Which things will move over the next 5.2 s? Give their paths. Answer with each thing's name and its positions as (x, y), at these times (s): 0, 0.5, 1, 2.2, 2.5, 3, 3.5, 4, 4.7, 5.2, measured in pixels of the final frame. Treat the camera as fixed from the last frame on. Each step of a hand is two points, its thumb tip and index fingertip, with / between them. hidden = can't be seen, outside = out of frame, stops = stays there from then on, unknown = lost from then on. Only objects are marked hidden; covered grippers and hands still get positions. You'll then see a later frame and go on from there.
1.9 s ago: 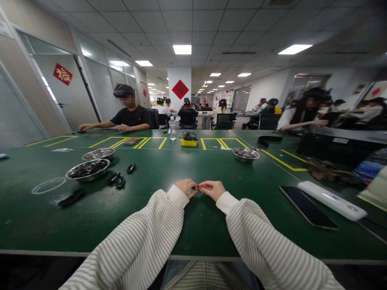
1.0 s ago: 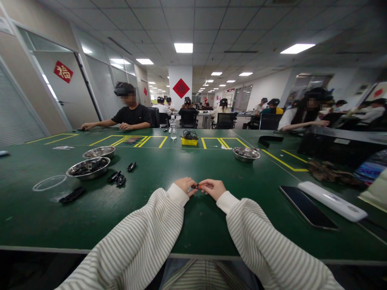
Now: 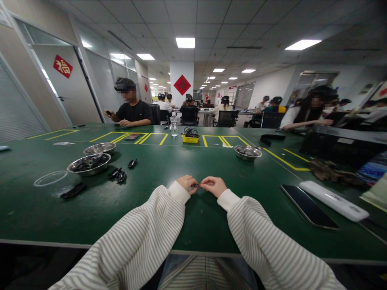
small black connector with metal tip: (195, 185) (194, 186) (195, 185) hidden hidden hidden hidden hidden (164, 169) (164, 171)
left hand: (196, 187)/(196, 186) (196, 188)/(195, 187) (198, 187)/(197, 185) (199, 187)/(202, 184) (191, 178)/(193, 176) (167, 169)/(167, 168) (167, 170)/(167, 168) (170, 171)/(169, 170) (204, 195)/(202, 191) (166, 171)/(166, 166)

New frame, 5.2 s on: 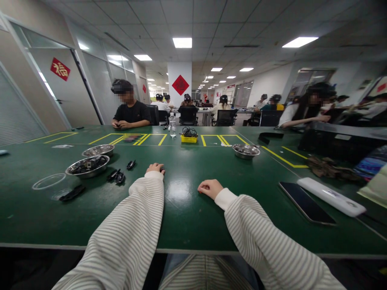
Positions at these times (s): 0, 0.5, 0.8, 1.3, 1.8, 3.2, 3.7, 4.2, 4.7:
small black connector with metal tip: (163, 172) (170, 172) (175, 172) (194, 185) (194, 185) (194, 183) (194, 183) (195, 184) hidden
left hand: (164, 171)/(164, 166) (167, 172)/(169, 169) (175, 173)/(176, 168) (194, 186)/(198, 183) (196, 186)/(199, 183) stops
right hand: (199, 190)/(199, 191) (200, 189)/(199, 188) (200, 188)/(200, 188) (201, 190)/(200, 187) (202, 190)/(201, 187) (199, 184)/(198, 183) stops

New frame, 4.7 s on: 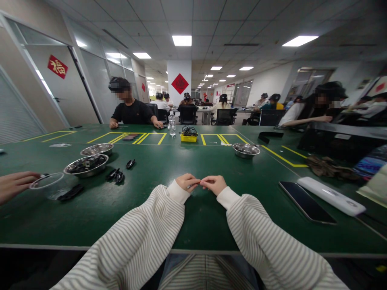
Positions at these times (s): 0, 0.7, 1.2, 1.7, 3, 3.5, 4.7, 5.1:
small black connector with metal tip: hidden hidden hidden hidden (160, 169) (160, 169) (183, 173) (195, 185)
left hand: (197, 184)/(200, 181) (163, 169)/(164, 169) (163, 170)/(164, 167) (165, 170)/(167, 167) (197, 188)/(200, 187) (199, 191)/(199, 189) (182, 176)/(185, 170) (193, 187)/(197, 183)

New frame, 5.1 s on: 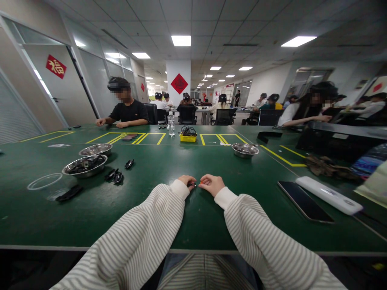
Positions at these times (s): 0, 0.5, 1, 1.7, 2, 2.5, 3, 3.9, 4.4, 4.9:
left hand: (192, 187)/(196, 183) (194, 186)/(195, 183) (194, 184)/(195, 181) (194, 184)/(195, 181) (194, 184)/(195, 181) (194, 184)/(195, 181) (195, 186)/(196, 182) (172, 168)/(175, 164) (164, 169)/(165, 167) unknown

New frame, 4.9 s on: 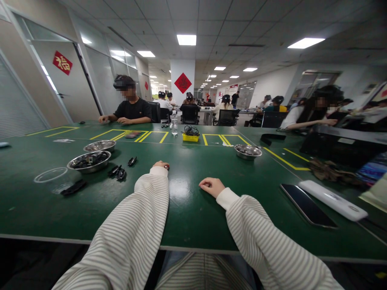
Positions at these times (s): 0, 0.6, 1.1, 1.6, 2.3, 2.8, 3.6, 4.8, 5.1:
small black connector with metal tip: hidden hidden hidden (162, 167) (171, 170) (185, 177) (192, 183) stops

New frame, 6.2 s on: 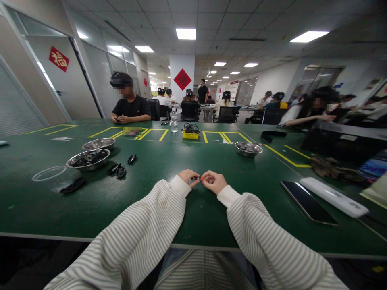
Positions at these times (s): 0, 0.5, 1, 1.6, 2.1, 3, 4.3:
small black connector with metal tip: (195, 178) (195, 179) (196, 178) (195, 177) (172, 164) (165, 163) (194, 184)
small orange cap: (201, 179) (201, 179) (201, 178) (199, 177) hidden hidden (169, 164)
left hand: (199, 181)/(199, 178) (199, 182)/(199, 179) (199, 181)/(199, 179) (197, 178)/(197, 176) (176, 166)/(175, 164) (167, 165)/(168, 161) (196, 188)/(199, 185)

